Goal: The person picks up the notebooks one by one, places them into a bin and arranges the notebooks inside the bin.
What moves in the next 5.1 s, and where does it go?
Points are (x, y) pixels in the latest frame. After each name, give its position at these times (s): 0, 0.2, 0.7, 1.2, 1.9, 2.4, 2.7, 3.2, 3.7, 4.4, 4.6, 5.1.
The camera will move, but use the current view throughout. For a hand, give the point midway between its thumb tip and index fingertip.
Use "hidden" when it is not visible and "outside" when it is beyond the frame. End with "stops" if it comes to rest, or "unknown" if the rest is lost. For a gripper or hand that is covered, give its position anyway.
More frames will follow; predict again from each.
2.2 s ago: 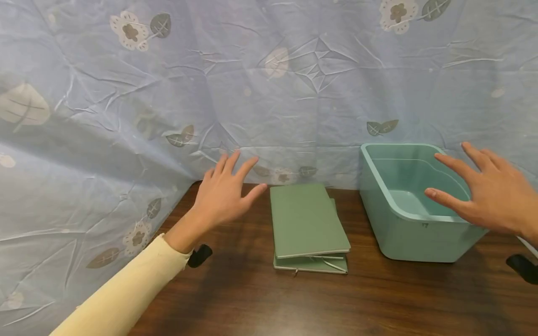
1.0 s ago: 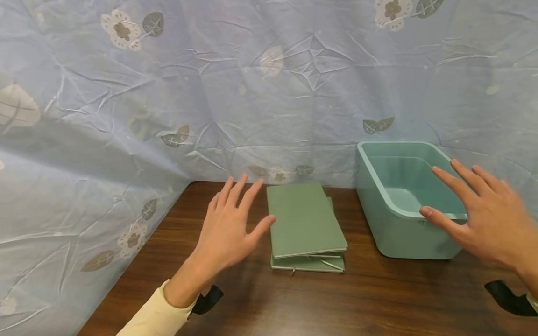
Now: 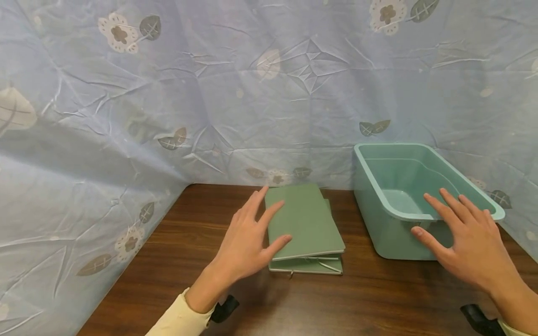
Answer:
green notebook: (303, 218) (303, 218) (303, 218) (303, 218) (303, 218) (303, 218) (303, 218) (303, 216) (303, 215) (303, 213) (302, 212) (301, 207)
left hand: (278, 218) (283, 219) (291, 219) (299, 212) (307, 231) (305, 238) unknown
right hand: (405, 211) (404, 213) (403, 216) (403, 215) (413, 211) (415, 212) (417, 212) (418, 212) (417, 212) (420, 214) (420, 215) (425, 216)

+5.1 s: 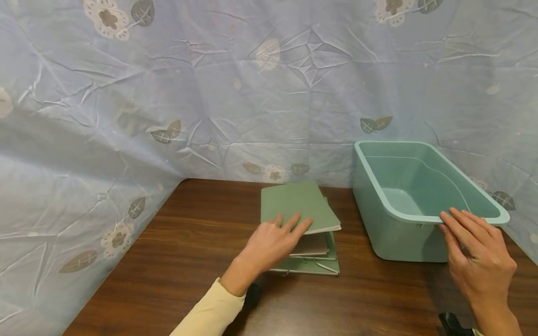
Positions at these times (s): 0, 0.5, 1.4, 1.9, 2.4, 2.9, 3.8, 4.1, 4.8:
green notebook: (298, 206) (296, 203) (296, 191) (303, 178) (306, 162) (308, 149) (311, 142) (315, 142) (340, 148)
left hand: (290, 223) (290, 216) (272, 197) (273, 181) (273, 164) (274, 152) (273, 147) (276, 146) (309, 148)

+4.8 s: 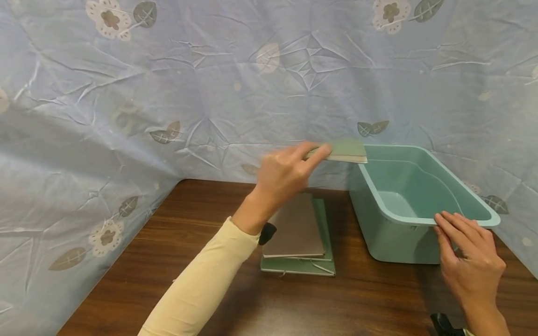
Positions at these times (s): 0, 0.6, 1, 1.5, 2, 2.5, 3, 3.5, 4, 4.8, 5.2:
green notebook: (339, 150) (367, 164) (377, 167) (385, 166) (381, 168) (378, 171) (366, 171) (380, 180) (382, 185) stops
left hand: (309, 149) (336, 159) (340, 161) (348, 158) (343, 157) (345, 161) (340, 166) (341, 159) (350, 164) (344, 159) (332, 161)

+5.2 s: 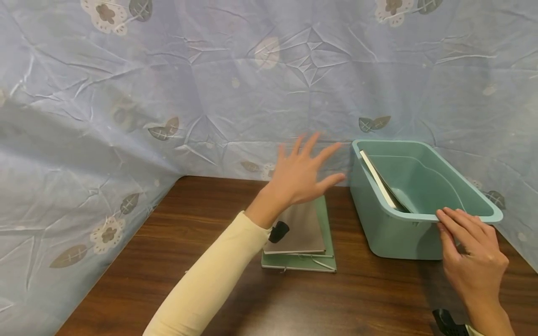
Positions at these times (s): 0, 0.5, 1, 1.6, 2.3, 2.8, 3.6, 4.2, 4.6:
left hand: (331, 160) (309, 171) (290, 180) (290, 187) (298, 205) (298, 228) unknown

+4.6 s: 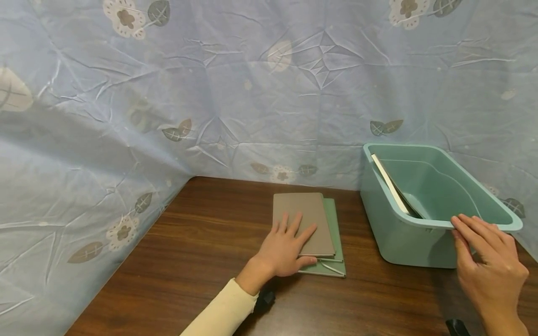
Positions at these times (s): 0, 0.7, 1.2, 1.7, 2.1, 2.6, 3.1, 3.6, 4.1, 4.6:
brown notebook: (302, 222) (301, 218) (301, 216) (300, 213) (299, 212) (297, 205) (302, 187) (309, 161) (317, 138) (322, 136)
left hand: (306, 239) (303, 232) (302, 231) (302, 230) (299, 225) (292, 214) (280, 192) (285, 166) (288, 145) (294, 144)

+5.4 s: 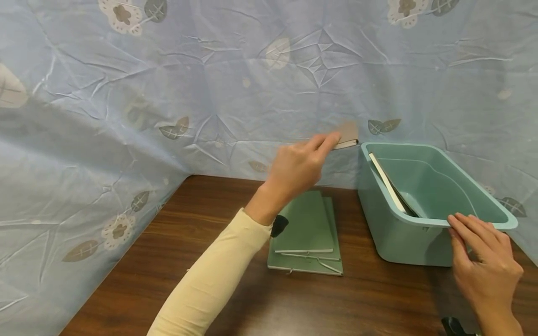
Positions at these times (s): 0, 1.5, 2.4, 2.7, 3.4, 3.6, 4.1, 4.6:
brown notebook: (342, 137) (402, 156) (395, 167) (392, 168) (391, 177) (401, 193) stops
left hand: (316, 142) (385, 158) (371, 163) (367, 163) (364, 166) (371, 162) (377, 163) (359, 158)

